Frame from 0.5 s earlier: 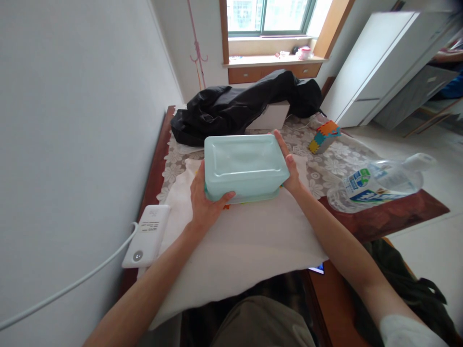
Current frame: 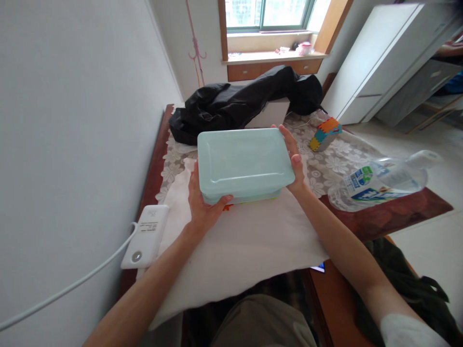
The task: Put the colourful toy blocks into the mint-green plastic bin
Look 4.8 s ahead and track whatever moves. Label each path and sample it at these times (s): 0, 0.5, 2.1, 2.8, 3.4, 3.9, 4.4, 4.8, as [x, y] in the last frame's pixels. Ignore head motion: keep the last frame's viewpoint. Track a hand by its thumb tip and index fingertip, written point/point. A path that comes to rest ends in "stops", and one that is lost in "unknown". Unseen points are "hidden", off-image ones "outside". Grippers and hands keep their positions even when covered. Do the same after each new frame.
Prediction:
mint-green plastic bin: [245, 166] [244, 167] [221, 154] [218, 152] [233, 189] [251, 235] [274, 252] [269, 256]
left hand: [231, 196]/[196, 165] [230, 195]/[197, 165] [206, 187]/[183, 172] [199, 190]/[175, 173] unknown
right hand: [297, 156]/[280, 128] [292, 151]/[275, 129] [239, 197]/[219, 197] [255, 168]/[240, 178] unknown

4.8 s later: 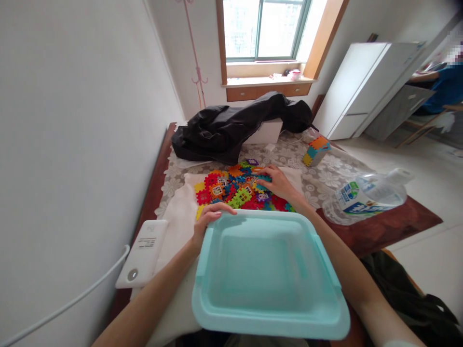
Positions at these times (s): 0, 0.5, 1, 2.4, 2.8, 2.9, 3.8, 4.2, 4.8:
mint-green plastic bin: [268, 271] [265, 248] stops
teal square block: hidden [265, 178] [270, 172] [265, 264] stops
yellow window block: hidden hidden [259, 185] [269, 178] [265, 246] [265, 246] [268, 245] [278, 247] [278, 247]
grey window block: hidden hidden hidden [263, 183] [273, 262] [275, 260] stops
orange window block: hidden hidden hidden hidden hidden hidden [250, 238] [229, 269] [229, 269]
left hand: [221, 214]/[233, 215] [218, 216]/[229, 205] [217, 212]/[225, 213] [217, 212]/[229, 208] stops
right hand: [257, 181]/[256, 175] [260, 178]/[259, 171] [262, 172]/[261, 169] [268, 177]/[266, 172] [250, 179]/[253, 178] [249, 183]/[251, 180] [268, 172]/[261, 179] [248, 186]/[248, 184] [273, 175]/[267, 175]

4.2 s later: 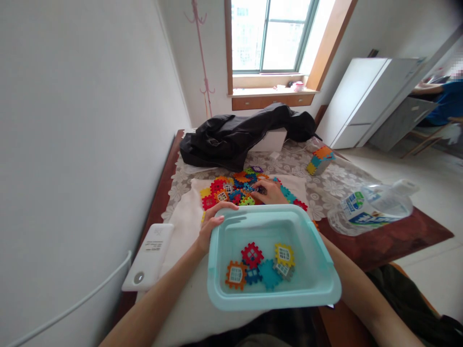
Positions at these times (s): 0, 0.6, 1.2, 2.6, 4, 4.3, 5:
blue square block: hidden [267, 186] [238, 241] [234, 240] stops
grey window block: hidden [274, 190] [269, 240] [270, 240] stops
light blue triangle block: hidden hidden hidden hidden hidden [265, 176] [282, 278]
yellow square block: hidden hidden hidden hidden hidden [270, 184] [262, 239]
right hand: [253, 193]/[253, 191] [279, 183]/[273, 182] [247, 198]/[246, 195] [267, 185]/[265, 181] [258, 192]/[256, 190] [268, 178]/[268, 175] [259, 195]/[257, 184]

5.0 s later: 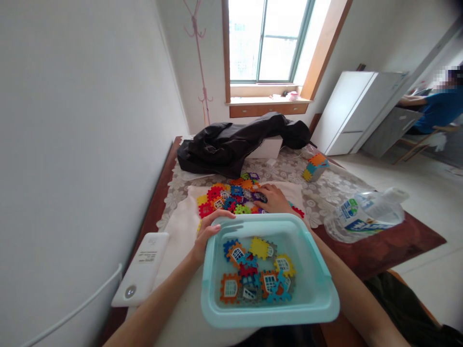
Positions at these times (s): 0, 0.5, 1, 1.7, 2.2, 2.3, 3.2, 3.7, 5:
purple window block: [259, 197] [260, 189] [265, 215] [272, 248] [273, 248] [273, 247] [275, 248] hidden hidden
lime green window block: hidden hidden hidden [242, 209] [241, 209] [241, 209] [269, 232] [267, 278] [267, 278]
grey window block: hidden hidden hidden hidden hidden hidden [268, 210] [275, 247] [276, 248]
right hand: [256, 202]/[254, 191] [265, 185]/[263, 179] [271, 202]/[263, 197] [249, 208]/[244, 195] [246, 212]/[241, 204] [247, 211]/[242, 209] [275, 196]/[263, 190] [254, 209]/[251, 199] [260, 202]/[256, 193]

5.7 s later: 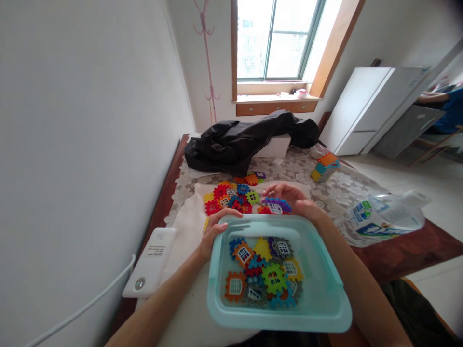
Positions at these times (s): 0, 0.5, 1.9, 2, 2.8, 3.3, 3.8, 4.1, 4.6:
yellow window block: [292, 269] [291, 268] [291, 274] [292, 274] [290, 275] [289, 279] [287, 280] [289, 280] [289, 276]
orange window block: [236, 286] [235, 285] [233, 288] [233, 288] [233, 289] [230, 293] stops
light blue triangle block: [284, 296] [287, 291] [286, 299] [286, 299] [285, 299] [285, 305] [284, 304] [284, 303] [285, 300]
lime green window block: [274, 278] [277, 278] [275, 284] [276, 284] [276, 285] [274, 287] [273, 288] [274, 286] [273, 283]
blue window block: [283, 205] [260, 268] [259, 271] [259, 271] [258, 272] [256, 274] [254, 276] [255, 276] [254, 270]
purple window block: [274, 206] [261, 285] [259, 289] [260, 289] [259, 290] [257, 293] [255, 294] [256, 293] hidden
red window block: hidden hidden hidden hidden hidden hidden [280, 200] [285, 198] [257, 286]
right hand: [292, 198]/[277, 196] [255, 206]/[252, 198] [254, 196]/[259, 205] [254, 197]/[262, 208] [288, 205]/[292, 201] [288, 207]/[283, 201] [281, 204]/[282, 200] [286, 198]/[285, 186] [310, 245]/[300, 222]

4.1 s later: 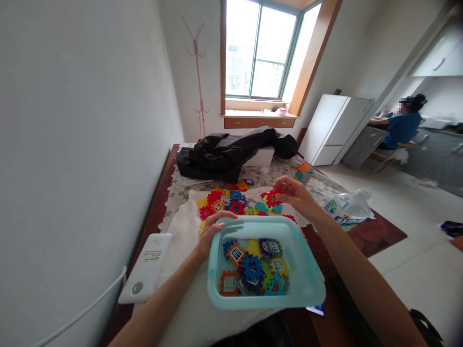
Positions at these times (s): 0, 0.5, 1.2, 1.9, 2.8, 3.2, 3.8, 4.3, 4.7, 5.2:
red window block: [273, 198] [252, 275] [251, 276] [251, 274] [251, 275] [252, 276] [251, 276] [246, 280] stops
orange window block: hidden hidden hidden [287, 212] [276, 187] [247, 256] [249, 256] [246, 242] stops
teal square block: hidden hidden hidden hidden hidden [259, 197] [265, 207] [241, 260] stops
teal square block: hidden hidden hidden hidden hidden hidden [263, 214] [260, 272] stops
lime green window block: hidden hidden hidden hidden hidden hidden hidden [259, 204] [259, 202] [268, 213]
right hand: [273, 197]/[272, 189] [295, 240]/[286, 222] [271, 209]/[264, 200] [282, 217]/[279, 211] [272, 193]/[267, 185] [256, 195]/[257, 192] [269, 195]/[261, 192] [255, 210]/[252, 204] [255, 207]/[252, 201] [275, 192]/[259, 189]

